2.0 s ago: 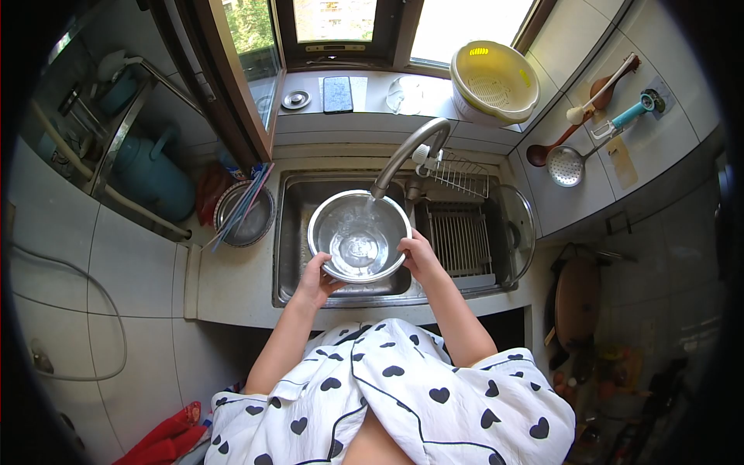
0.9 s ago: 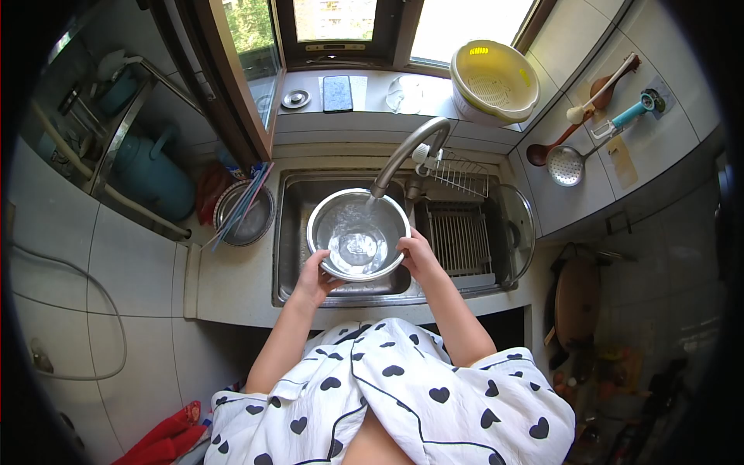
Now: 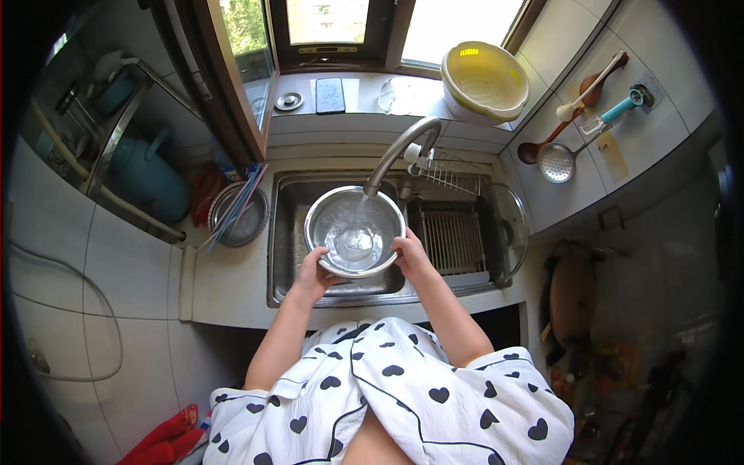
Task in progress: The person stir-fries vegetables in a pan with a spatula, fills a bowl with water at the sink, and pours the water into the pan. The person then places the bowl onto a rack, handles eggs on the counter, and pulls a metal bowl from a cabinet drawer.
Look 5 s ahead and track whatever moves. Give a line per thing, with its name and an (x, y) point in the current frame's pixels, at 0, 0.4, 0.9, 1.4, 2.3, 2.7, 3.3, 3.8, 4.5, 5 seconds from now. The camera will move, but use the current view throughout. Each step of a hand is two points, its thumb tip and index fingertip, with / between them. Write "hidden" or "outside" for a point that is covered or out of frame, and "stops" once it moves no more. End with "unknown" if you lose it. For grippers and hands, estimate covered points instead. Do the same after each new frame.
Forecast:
stainless steel bowl: (355, 231) (356, 235) (354, 240) (354, 241) (350, 236) (351, 234) (352, 228) (353, 226) (362, 220) (366, 218)
left hand: (326, 248)/(335, 248) (328, 252)/(339, 252) (323, 257)/(333, 258) (322, 252)/(336, 255) (319, 251)/(333, 253) (321, 252)/(335, 253) (327, 253)/(337, 251) (329, 250)/(336, 249) (337, 241)/(345, 241) (340, 238)/(347, 237)
right hand: (393, 245)/(389, 229) (394, 248)/(390, 232) (391, 254)/(387, 238) (392, 256)/(389, 239) (388, 251)/(385, 234) (389, 247)/(387, 231) (390, 237)/(385, 221) (411, 197)/(401, 200) (422, 194)/(411, 203) (424, 191)/(415, 200)

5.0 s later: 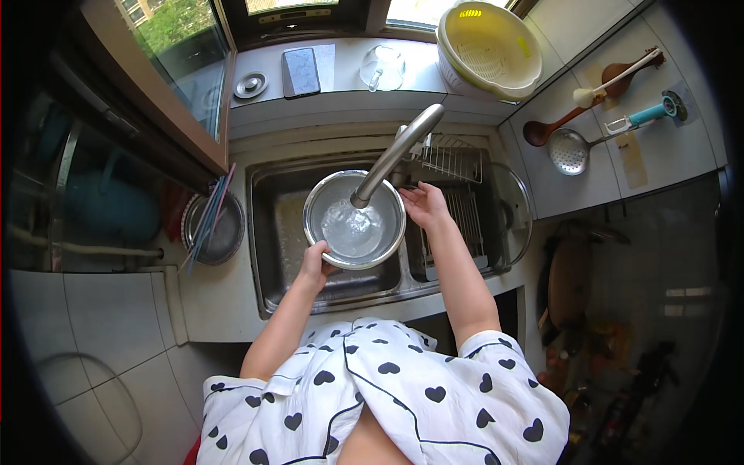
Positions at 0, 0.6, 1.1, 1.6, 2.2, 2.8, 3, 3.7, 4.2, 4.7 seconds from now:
stainless steel bowl: (355, 220) (356, 223) (352, 235) (356, 264) (357, 295) (406, 355) (431, 379) (496, 447) (522, 454) outside
left hand: (328, 247)/(335, 243) (329, 249)/(336, 246) (319, 258)/(329, 256) (317, 275)/(331, 274) (294, 280)/(324, 281) (360, 330)/(374, 322) (396, 357)/(403, 345) (507, 425)/(493, 420) (546, 430)/(529, 429) (563, 452)/(546, 446)
right hand: (420, 182)/(409, 189) (400, 192)/(397, 189) (397, 235)/(390, 221) (405, 266)/(398, 249) (405, 317)/(405, 294) (437, 385)/(448, 363) (454, 405)/(465, 387) outside/(502, 459) outside outside

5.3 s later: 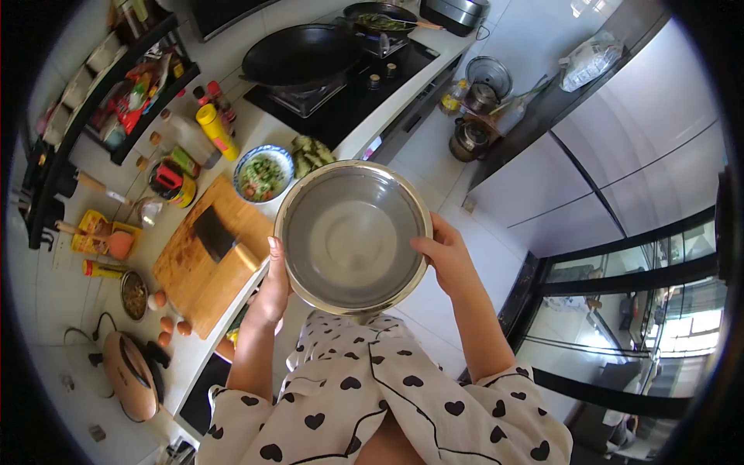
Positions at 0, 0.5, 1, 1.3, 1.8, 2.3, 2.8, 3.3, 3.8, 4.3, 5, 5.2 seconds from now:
stainless steel bowl: (353, 237) (421, 137) (423, 54) (418, 34) (418, 16) (410, 10) (404, 9) stops
left hand: (270, 237)/(294, 231) (360, 120)/(372, 135) (384, 35)/(390, 54) (384, 22)/(386, 39) (394, 13)/(395, 29) (398, 10)/(398, 25) (396, 8)/(401, 20) stops
right hand: (417, 242)/(410, 217) (469, 144)/(461, 133) (461, 65)/(456, 60) (451, 37)/(444, 34) (440, 11)/(432, 10) (424, 1)/(419, 1) (415, 1)/(409, 1) outside outside/(405, 1) outside stops

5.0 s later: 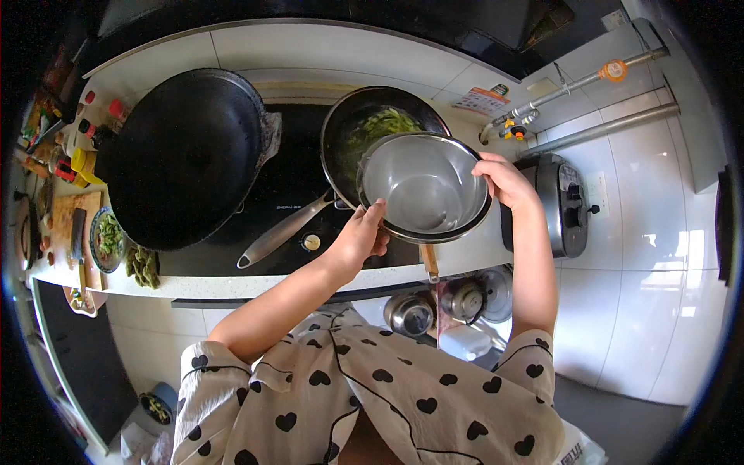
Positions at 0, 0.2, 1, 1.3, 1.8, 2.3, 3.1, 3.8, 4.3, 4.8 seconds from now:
stainless steel bowl: (424, 187) (426, 188) (433, 189) (437, 188) (438, 186) (436, 181) (434, 165) (425, 154) (444, 173) (453, 203)
left hand: (380, 201)/(384, 218) (380, 201)/(385, 218) (385, 203)/(391, 222) (390, 204)/(394, 225) (391, 204)/(398, 224) (388, 204)/(408, 222) (386, 200)/(409, 215) (394, 195)/(409, 208) (386, 203)/(406, 217) (382, 200)/(388, 206)
right hand: (476, 172)/(471, 166) (476, 171)/(472, 166) (482, 167)/(480, 152) (484, 158)/(487, 162) (483, 150)/(487, 156) (477, 141)/(484, 146) (459, 115)/(463, 119) (402, 89)/(412, 91) (471, 121)/(481, 125) (508, 213)/(504, 218)

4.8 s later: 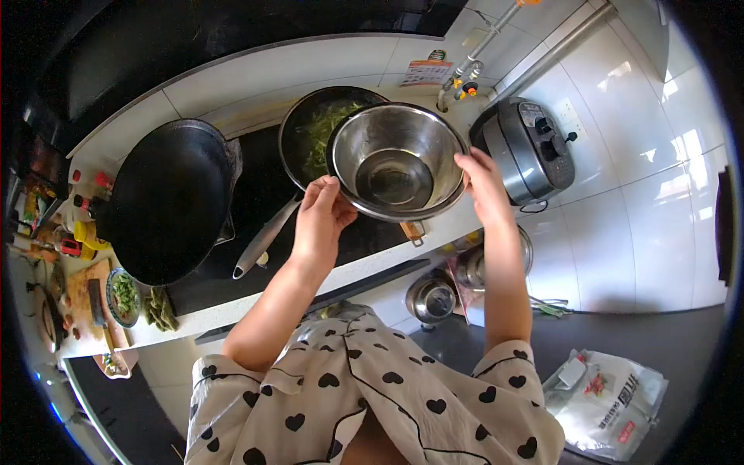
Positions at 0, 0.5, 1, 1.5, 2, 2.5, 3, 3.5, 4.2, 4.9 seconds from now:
stainless steel bowl: (399, 162) (367, 199) (269, 340) (201, 451) (144, 455) (92, 440) hidden hidden hidden hidden
left hand: (330, 178)/(338, 182) (287, 226)/(299, 220) (202, 402)/(209, 394) outside outside unknown
right hand: (459, 155)/(458, 162) (440, 197)/(432, 190) (352, 340)/(342, 313) outside/(215, 444) (136, 456)/(129, 441) unknown

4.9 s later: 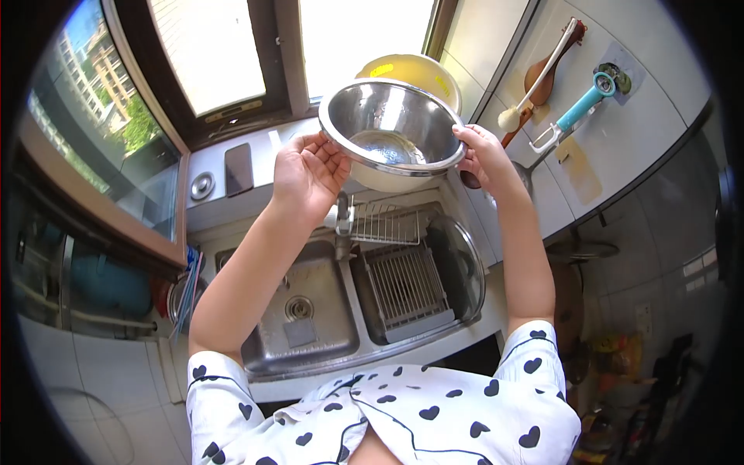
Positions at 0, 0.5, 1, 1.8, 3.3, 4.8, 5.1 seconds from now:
stainless steel bowl: (392, 131) (400, 97) (401, 106) (401, 104) (401, 104) hidden hidden
left hand: (312, 135)/(327, 136) (350, 95)/(347, 95) (350, 105)/(356, 110) (349, 312)/(367, 298) (545, 400)/(558, 388) (551, 409)/(559, 398) (551, 409)/(559, 400)
right hand: (457, 126)/(455, 132) (441, 100)/(443, 104) (427, 122)/(444, 103) (386, 320)/(378, 304) (540, 413)/(552, 406) (562, 404)/(564, 399) (560, 406)/(560, 404)

